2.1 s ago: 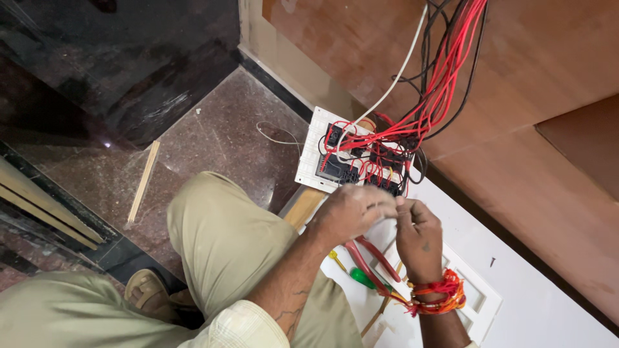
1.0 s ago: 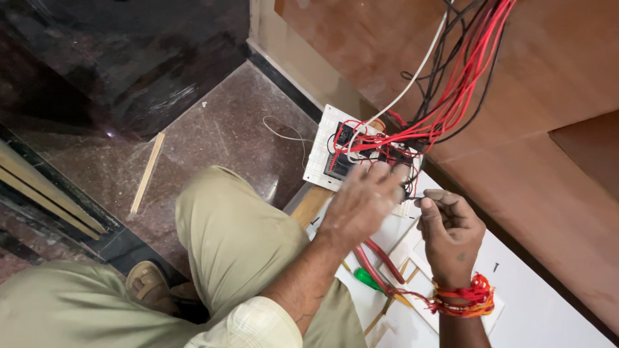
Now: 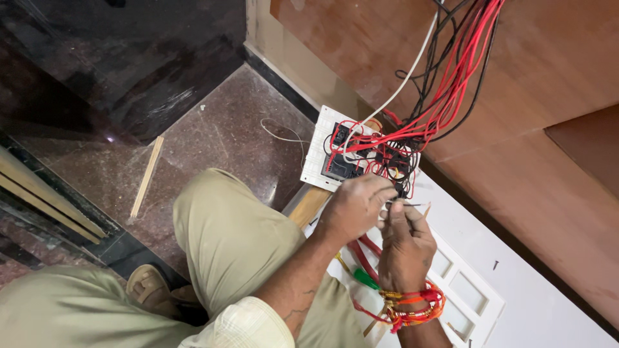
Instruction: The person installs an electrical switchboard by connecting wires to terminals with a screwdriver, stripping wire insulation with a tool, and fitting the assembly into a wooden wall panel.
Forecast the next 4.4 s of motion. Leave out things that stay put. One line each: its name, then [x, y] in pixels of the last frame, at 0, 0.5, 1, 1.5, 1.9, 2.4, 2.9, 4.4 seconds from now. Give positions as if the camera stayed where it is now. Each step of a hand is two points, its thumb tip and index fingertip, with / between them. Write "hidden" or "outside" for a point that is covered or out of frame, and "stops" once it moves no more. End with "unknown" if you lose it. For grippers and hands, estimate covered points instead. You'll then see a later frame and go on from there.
black wire with stripped ends: [402, 203] [382, 182] [372, 169] [374, 169] [371, 167] [372, 168] [374, 168] [423, 188]
left hand: [388, 203]/[391, 192] [356, 158]/[364, 155] [367, 166]/[367, 159] [362, 166]/[364, 158] [362, 165]/[364, 157] [362, 164]/[365, 156] [362, 163]/[366, 153] [357, 155]/[359, 150]
right hand: [404, 207]/[396, 206] [394, 198]/[393, 193] [374, 193]/[378, 187] [376, 179]/[379, 175] [372, 180]/[375, 175] [371, 180]/[374, 177] [379, 184]/[383, 178] [387, 197]/[391, 189]

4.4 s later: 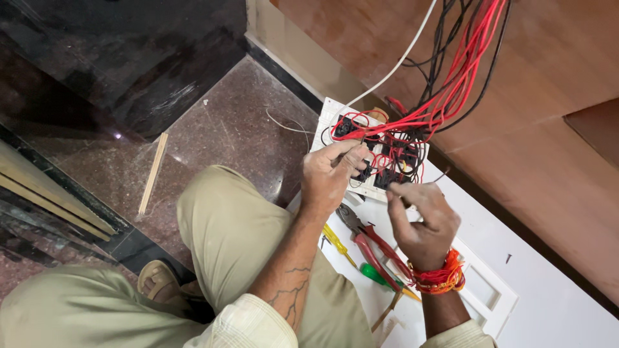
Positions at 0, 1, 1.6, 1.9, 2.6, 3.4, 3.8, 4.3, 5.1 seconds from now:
black wire with stripped ends: [430, 182] [428, 184] [429, 185] [436, 184] [440, 189] [442, 188] [436, 191] [442, 186] [436, 196]
left hand: [362, 149]/[364, 144] [366, 152]/[363, 146] [365, 152]/[363, 146] [366, 152]/[364, 149] [374, 165]/[376, 174] [337, 135]/[351, 154] [335, 133]/[350, 153] [333, 132]/[350, 152] [369, 157]/[373, 164]
right hand: [393, 191]/[397, 184] [375, 178]/[376, 173] [376, 180]/[377, 175] [387, 179]/[391, 176] [382, 183]/[385, 173] [377, 170]/[383, 173] [372, 171]/[378, 178] [377, 164]/[385, 174] [403, 194]/[394, 200]

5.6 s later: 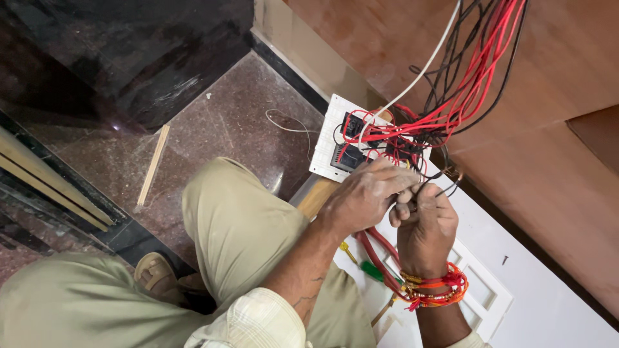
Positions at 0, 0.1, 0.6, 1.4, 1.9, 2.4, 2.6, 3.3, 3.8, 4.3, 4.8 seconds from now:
black wire with stripped ends: [435, 189] [440, 190] [440, 193] [433, 198] [430, 186] [413, 191] stops
red-handled pliers: [372, 246] [372, 246] [376, 236] [419, 236] [451, 226] [440, 235] [435, 233] [428, 227] stops
left hand: [393, 190]/[416, 177] [394, 190]/[409, 181] [403, 199]/[412, 190] [400, 201]/[406, 198] [408, 196]/[419, 189] [411, 197]/[411, 185] [411, 198]/[415, 189] [406, 197]/[410, 192] stops
right hand: [433, 190]/[415, 193] [432, 192]/[420, 187] [365, 238]/[376, 223] [408, 247]/[394, 229] [419, 254]/[414, 216] [417, 246]/[402, 249] [416, 249]/[402, 249] [407, 241]/[398, 243] [407, 238]/[398, 239] [405, 239]/[397, 245] [402, 238]/[397, 238]

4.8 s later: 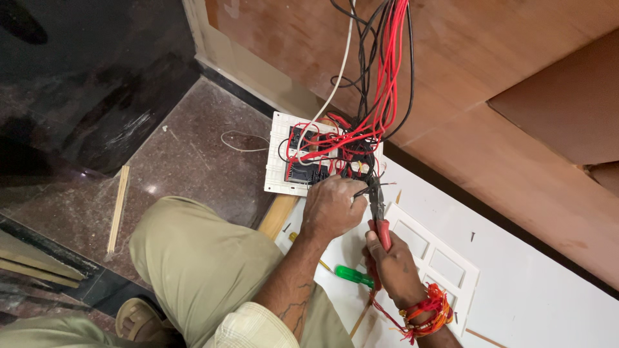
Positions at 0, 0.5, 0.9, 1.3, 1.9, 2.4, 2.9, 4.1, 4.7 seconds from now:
black wire with stripped ends: [365, 190] [365, 187] [383, 184] [375, 197] [368, 194] [368, 195] [367, 195] [379, 186] [377, 189]
red-handled pliers: [379, 222] [388, 221] [391, 224] [396, 223] [393, 222] [392, 220] [392, 221] [402, 220] [397, 214]
left hand: [361, 196]/[364, 189] [363, 192]/[364, 185] [376, 188]/[373, 187] [378, 203]/[378, 203] [356, 195]/[362, 200] [355, 194]/[357, 198] [354, 192]/[356, 197] [373, 186]/[363, 191] [367, 192]/[368, 197]
right hand: [369, 236]/[366, 237] [381, 230]/[369, 230] [384, 230]/[372, 230] [390, 241]/[380, 237] [386, 237]/[388, 237] [388, 234]/[390, 239] [387, 235]/[391, 244] [393, 233]/[390, 224] [386, 228]/[382, 220]

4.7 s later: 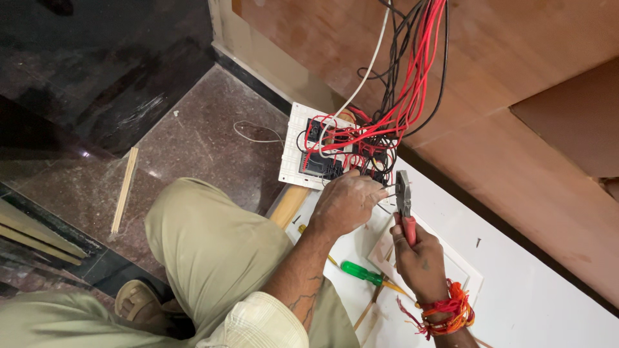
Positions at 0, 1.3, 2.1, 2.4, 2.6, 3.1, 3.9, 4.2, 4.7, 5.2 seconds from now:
black wire with stripped ends: [389, 190] [386, 191] [372, 188] [380, 187] [382, 181] [383, 184] [385, 199] [383, 187] [389, 177] [396, 188]
red-handled pliers: [406, 217] [389, 220] [383, 220] [393, 211] [388, 223] [395, 212] [410, 220] [373, 244] [352, 238] [339, 220]
left hand: [378, 192]/[379, 197] [384, 198]/[376, 200] [381, 191]/[370, 197] [379, 186]/[368, 194] [379, 185]/[368, 192] [380, 188]/[369, 195] [383, 188]/[370, 196] [378, 183]/[371, 187] [375, 181]/[379, 169] [380, 182]/[381, 179]
right hand: [395, 229]/[390, 222] [388, 234]/[376, 221] [389, 232]/[376, 219] [385, 231]/[374, 226] [385, 243]/[374, 236] [389, 231]/[381, 229] [398, 228]/[384, 236] [370, 258]/[373, 250] [346, 253]/[360, 226] [376, 204]/[375, 189]

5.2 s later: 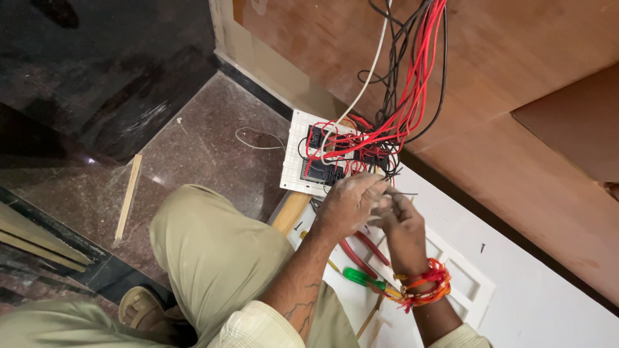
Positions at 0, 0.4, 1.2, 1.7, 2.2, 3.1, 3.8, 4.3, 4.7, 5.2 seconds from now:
white switchboard with wired switches: [339, 159] [339, 159] [340, 161] [335, 161] [333, 156] [332, 159] [328, 175] stops
black wire with stripped ends: [399, 193] [391, 195] [413, 184] [410, 147] [410, 147] [410, 147] [410, 147] [410, 147] [410, 147] hidden
yellow tester screwdriver: [328, 260] [328, 260] [328, 260] [316, 247] [349, 210] [379, 145] [377, 153] [363, 146] [360, 147] [374, 153]
left hand: [382, 186]/[383, 182] [376, 194]/[390, 187] [336, 151]/[342, 139] [318, 160]/[314, 130] [324, 151]/[317, 133] [321, 124]/[296, 112] [306, 141]/[295, 141] stops
right hand: [378, 208]/[377, 192] [394, 196]/[391, 183] [422, 183]/[414, 187] [333, 240]/[330, 240] [341, 221]/[343, 213] [375, 156]/[391, 145] [377, 161]/[394, 144] [356, 149]/[374, 143] [353, 152]/[370, 141] [366, 151]/[388, 143]

